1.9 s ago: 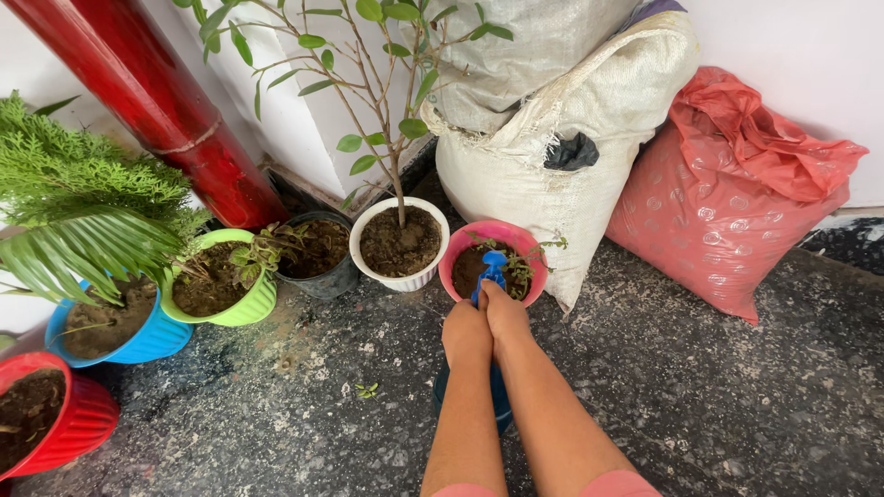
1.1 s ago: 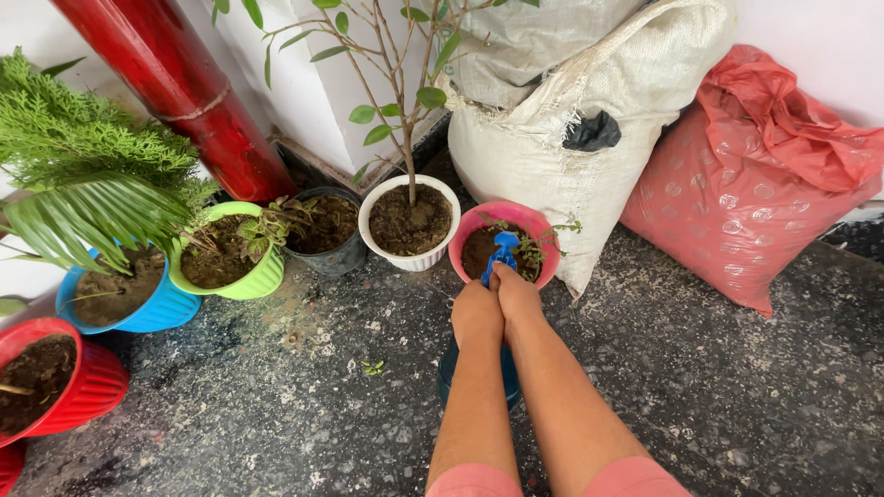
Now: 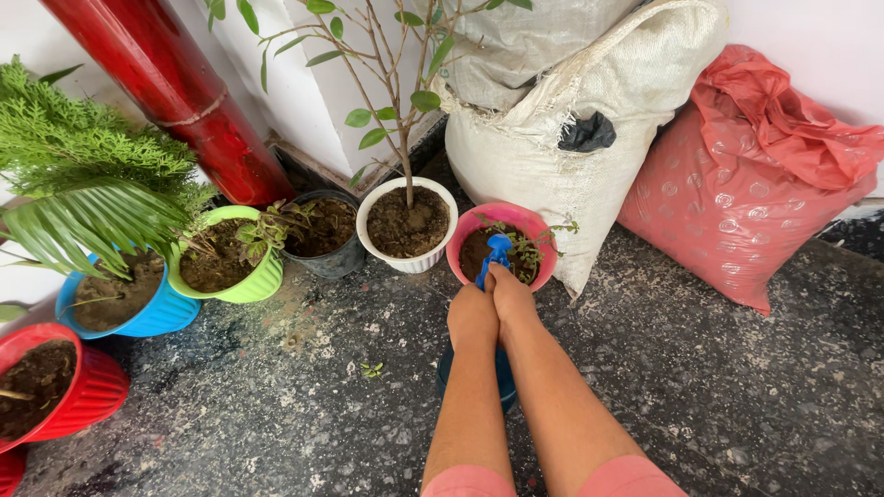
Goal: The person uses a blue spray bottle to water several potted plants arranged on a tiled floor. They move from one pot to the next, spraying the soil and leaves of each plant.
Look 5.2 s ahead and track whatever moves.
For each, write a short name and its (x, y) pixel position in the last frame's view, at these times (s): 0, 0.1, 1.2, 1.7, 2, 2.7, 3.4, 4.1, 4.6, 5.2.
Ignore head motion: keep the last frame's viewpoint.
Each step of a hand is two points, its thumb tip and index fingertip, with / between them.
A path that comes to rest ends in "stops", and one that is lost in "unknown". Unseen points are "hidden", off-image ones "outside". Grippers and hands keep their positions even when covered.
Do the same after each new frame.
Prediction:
blue spray bottle: (497, 251) (500, 253) (497, 253) (497, 253) (499, 250) (495, 251) (478, 252) (426, 239) (414, 215) (407, 213)
left hand: (490, 274)/(482, 303) (492, 276)/(483, 300) (488, 280)/(482, 302) (489, 278)/(482, 305) (488, 273)/(483, 307) (486, 274)/(481, 306) (469, 275)/(462, 298) (423, 259)/(425, 282) (418, 246)/(429, 270) (409, 234)/(422, 263)
right hand: (493, 264)/(488, 278) (495, 268)/(489, 281) (490, 270)/(487, 283) (493, 266)/(488, 280) (494, 260)/(485, 274) (492, 261)/(483, 275) (472, 263)/(465, 285) (422, 253)/(422, 267) (422, 233)/(414, 249) (402, 232)/(402, 254)

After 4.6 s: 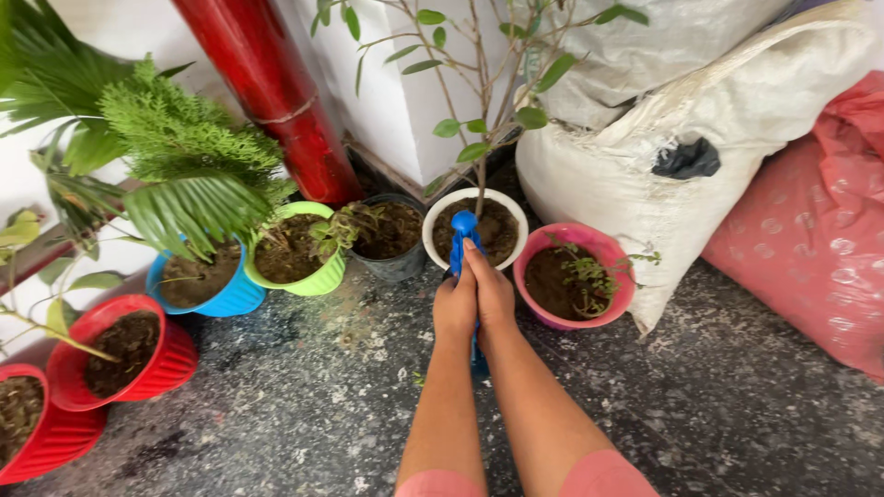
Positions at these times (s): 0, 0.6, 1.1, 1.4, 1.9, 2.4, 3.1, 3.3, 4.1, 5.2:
right hand: (472, 248)/(461, 262) (452, 245)/(450, 267) (457, 251)/(453, 266) (459, 247)/(457, 264) (460, 248)/(456, 262) (469, 245)/(461, 260) (459, 244)/(455, 261) (460, 248)/(455, 264) (463, 246)/(460, 264) (479, 243)/(472, 265)

